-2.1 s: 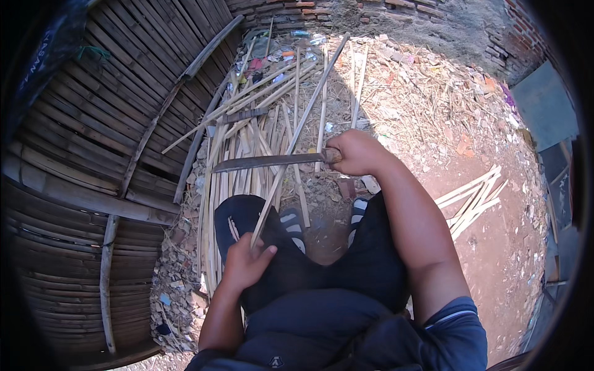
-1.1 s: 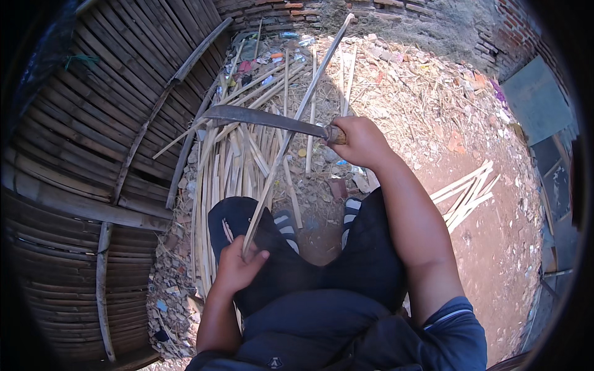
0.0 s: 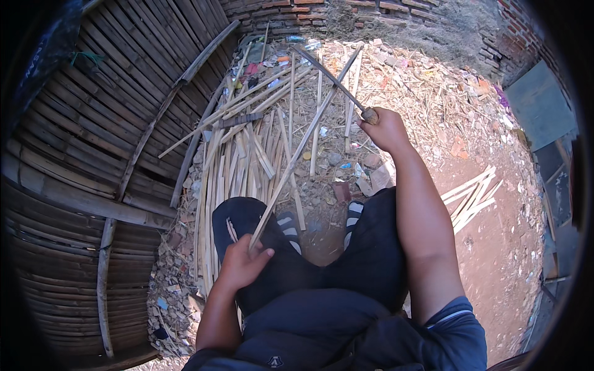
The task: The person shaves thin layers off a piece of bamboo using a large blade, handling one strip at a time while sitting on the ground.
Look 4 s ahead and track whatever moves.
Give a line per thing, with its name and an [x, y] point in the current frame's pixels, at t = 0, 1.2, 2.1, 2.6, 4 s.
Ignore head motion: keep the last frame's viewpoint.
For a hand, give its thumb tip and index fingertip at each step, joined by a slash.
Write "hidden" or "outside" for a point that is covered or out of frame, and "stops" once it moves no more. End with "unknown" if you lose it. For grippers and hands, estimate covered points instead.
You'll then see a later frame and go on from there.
machete with wooden handle: [338, 84] [299, 109] [316, 93] [315, 95] [321, 94]
right hand: [357, 124]/[366, 120] [337, 139]/[346, 133] [350, 131]/[356, 123] stops

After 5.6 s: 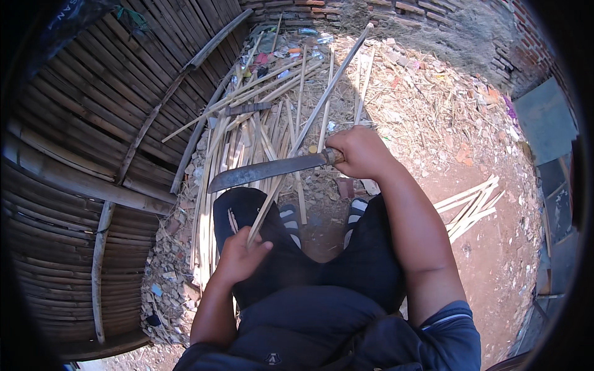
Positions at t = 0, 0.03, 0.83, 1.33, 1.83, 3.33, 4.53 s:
machete with wooden handle: [280, 167] [283, 151] [331, 83] [273, 178] [286, 129] [295, 122] [283, 161]
right hand: [338, 160]/[335, 151] [342, 152]/[343, 142] [359, 126]/[367, 120] [331, 165]/[329, 154] [335, 148]/[343, 138] [341, 153]/[346, 140] [337, 166]/[339, 154]

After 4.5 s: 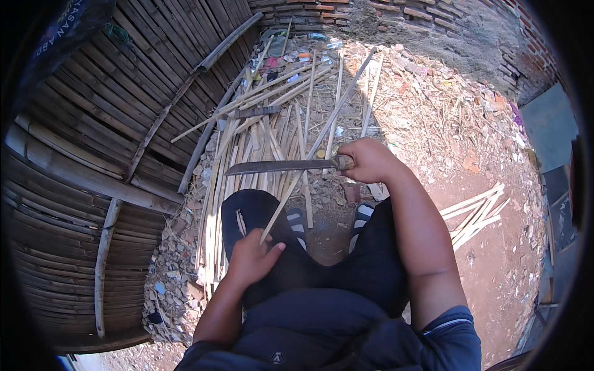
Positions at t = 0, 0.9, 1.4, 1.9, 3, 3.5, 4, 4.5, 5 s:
machete with wooden handle: [291, 165] [301, 131] [328, 103] [388, 69] [322, 106] [283, 175] [310, 108] [305, 108] [296, 120]
long bamboo strip: [317, 142] [282, 175] [279, 175] [286, 171] [291, 142] [294, 143] [289, 142] [279, 139] [287, 141]
left hand: [280, 247]/[266, 241] [219, 288]/[209, 286] [215, 294]/[204, 295] [220, 285]/[220, 292] [266, 263]/[254, 257] [265, 257]/[253, 254] [257, 256]/[251, 257] [256, 255]/[249, 255] [258, 254]/[249, 252]
right hand: [344, 171]/[346, 159] [349, 154]/[353, 143] [360, 142]/[367, 134] [386, 121]/[392, 120] [350, 147]/[356, 137] [341, 175]/[339, 165] [346, 147]/[351, 135] [345, 149]/[350, 140] [343, 157]/[345, 146]

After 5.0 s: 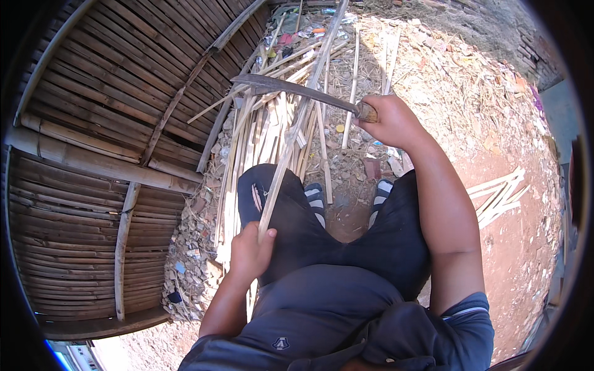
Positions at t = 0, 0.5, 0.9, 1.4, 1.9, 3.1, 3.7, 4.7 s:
machete with wooden handle: [308, 93] [304, 95] [292, 117] [296, 119] [302, 102] [293, 149] [340, 62] [366, 46]
long bamboo strip: [301, 115] [296, 115] [299, 110] [306, 109] [300, 113] [316, 112] [314, 126] [310, 124]
left hand: [273, 231]/[265, 229] [274, 229]/[264, 228] [274, 229]/[265, 226] [275, 229]/[265, 226] [271, 231]/[260, 228] [260, 245]/[254, 244] [255, 254]/[248, 253] [233, 257]/[227, 258]
right hand: [359, 130]/[360, 118] [350, 133]/[356, 120] [345, 144]/[349, 132] [351, 144]/[354, 131] [355, 135]/[358, 122] [355, 145]/[358, 129] [371, 111]/[377, 100] [391, 98]/[397, 91]

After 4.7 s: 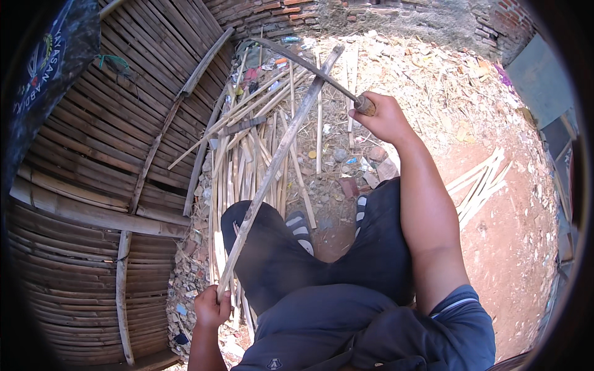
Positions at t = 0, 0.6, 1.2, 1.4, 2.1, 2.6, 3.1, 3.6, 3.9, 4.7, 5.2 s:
machete with wooden handle: [318, 72] [320, 76] [307, 92] [329, 77] [342, 74] [337, 64] [335, 75] [303, 100] [266, 153] [259, 144] [294, 102]
long bamboo strip: [279, 156] [282, 166] [281, 165] [281, 173] [272, 184] [262, 160] [266, 170] [269, 175] [291, 141] [279, 129] [289, 133]
left hand: [227, 291]/[222, 293] [227, 293]/[222, 297] [227, 294]/[221, 298] [225, 294]/[221, 299] [221, 299]/[215, 301] [217, 296]/[212, 300] [217, 297]/[213, 300] [226, 293]/[220, 297] [263, 257]/[248, 262] [287, 216]/[270, 221] [275, 238]/[259, 243]
right hand: [349, 118]/[354, 109] [353, 117]/[360, 107] [355, 116]/[361, 107] [360, 115]/[366, 108] [366, 115]/[370, 111] [359, 108]/[366, 103] [361, 112]/[366, 103] [351, 121]/[354, 111] [328, 151]/[326, 140] [316, 162]/[316, 149] [337, 129]/[345, 119]

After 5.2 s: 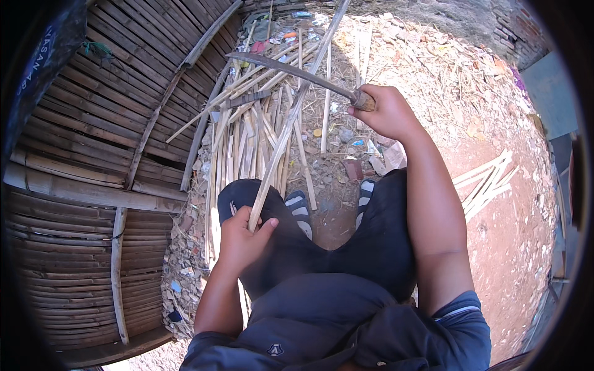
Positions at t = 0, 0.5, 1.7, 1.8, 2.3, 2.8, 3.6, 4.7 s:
machete with wooden handle: [304, 75] [409, 33] [438, 47] [433, 44] [410, 35] [362, 25] [287, 115] [284, 138]
long bamboo strip: [296, 108] [316, 62] [326, 88] stops
long bamboo strip: [302, 151] [302, 151] [302, 151] [302, 151] [302, 138] [292, 114] [302, 87] [310, 87]
left hand: [275, 220]/[257, 224] [311, 117]/[301, 131] [303, 134]/[291, 141] [324, 153]/[312, 156] [327, 189]/[318, 187] [310, 144]/[311, 155] [292, 154]/[286, 154] [296, 151]/[290, 147]
right hand: [349, 107]/[358, 97] [389, 73]/[395, 78] [411, 71]/[415, 74] [409, 71]/[410, 73] [389, 71]/[393, 74] [361, 84]/[368, 85] [349, 130]/[344, 118] [349, 132]/[341, 123]

